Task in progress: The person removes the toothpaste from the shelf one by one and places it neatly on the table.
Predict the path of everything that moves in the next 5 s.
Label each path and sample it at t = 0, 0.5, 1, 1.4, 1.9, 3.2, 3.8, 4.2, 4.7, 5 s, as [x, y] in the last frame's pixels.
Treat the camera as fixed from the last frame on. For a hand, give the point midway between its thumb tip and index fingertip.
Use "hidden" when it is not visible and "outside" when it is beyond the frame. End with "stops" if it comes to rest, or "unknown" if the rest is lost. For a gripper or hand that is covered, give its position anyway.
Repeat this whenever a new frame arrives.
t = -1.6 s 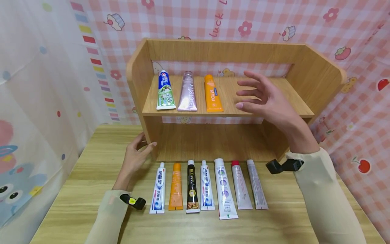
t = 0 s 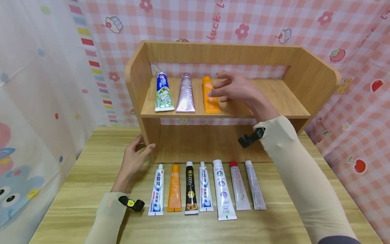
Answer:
orange toothpaste tube with blue label: [210, 96] [210, 96] [209, 96] [208, 97] [210, 94] [215, 95] [219, 99] [224, 105] [228, 113] [232, 119]
right hand: [211, 87] [207, 90] [205, 93] [205, 94] [207, 91] [212, 91] [216, 95] [221, 101] [225, 108] [228, 114]

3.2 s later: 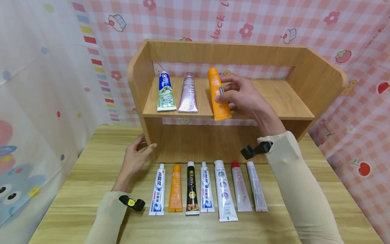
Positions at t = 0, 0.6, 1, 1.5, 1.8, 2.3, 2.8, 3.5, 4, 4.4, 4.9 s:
orange toothpaste tube with blue label: [218, 95] [222, 100] [227, 105] [232, 113] [235, 119] [241, 130] [246, 140] [255, 152] [260, 160] [265, 164] [267, 171]
right hand: [215, 91] [219, 95] [224, 101] [228, 108] [231, 114] [236, 124] [242, 135] [250, 145] [255, 152] [260, 157] [262, 164]

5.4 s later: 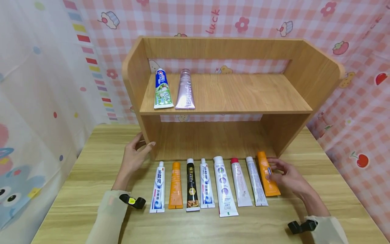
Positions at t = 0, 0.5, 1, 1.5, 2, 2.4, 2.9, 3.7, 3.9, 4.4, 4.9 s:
orange toothpaste tube with blue label: [268, 174] [268, 178] [268, 179] [268, 181] [270, 185] stops
right hand: [262, 166] [262, 170] [263, 175] [266, 172] [263, 158] [260, 149] [254, 142] [244, 124] [241, 118] [232, 104] [219, 91]

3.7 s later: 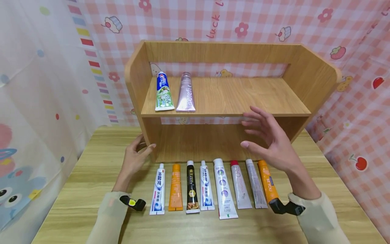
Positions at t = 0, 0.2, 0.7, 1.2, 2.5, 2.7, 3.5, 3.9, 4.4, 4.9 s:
right hand: [244, 126] [241, 120] [232, 106] [219, 94] [199, 81] [196, 82] [187, 86] stops

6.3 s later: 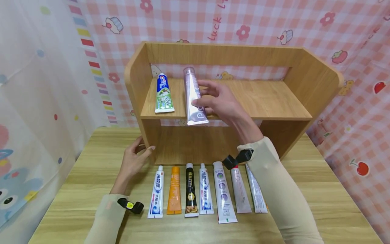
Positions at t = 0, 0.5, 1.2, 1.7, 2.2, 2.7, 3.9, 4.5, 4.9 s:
metallic lilac toothpaste tube: [194, 97] [201, 102] [216, 113] [232, 127] [244, 137] [256, 150] [271, 169] [280, 176] [284, 183]
right hand: [193, 93] [200, 96] [215, 108] [231, 120] [242, 133] [253, 144] [266, 161] [274, 168] [277, 174]

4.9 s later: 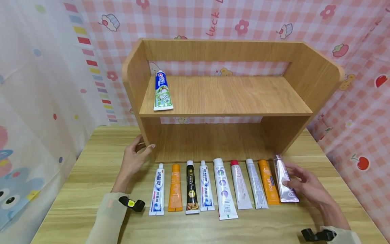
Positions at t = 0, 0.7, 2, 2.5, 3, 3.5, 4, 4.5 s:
metallic lilac toothpaste tube: [285, 180] [286, 185] [288, 188] stops
right hand: [277, 170] [278, 176] [270, 165] [261, 155] [254, 143] [244, 131] [237, 121] [230, 105]

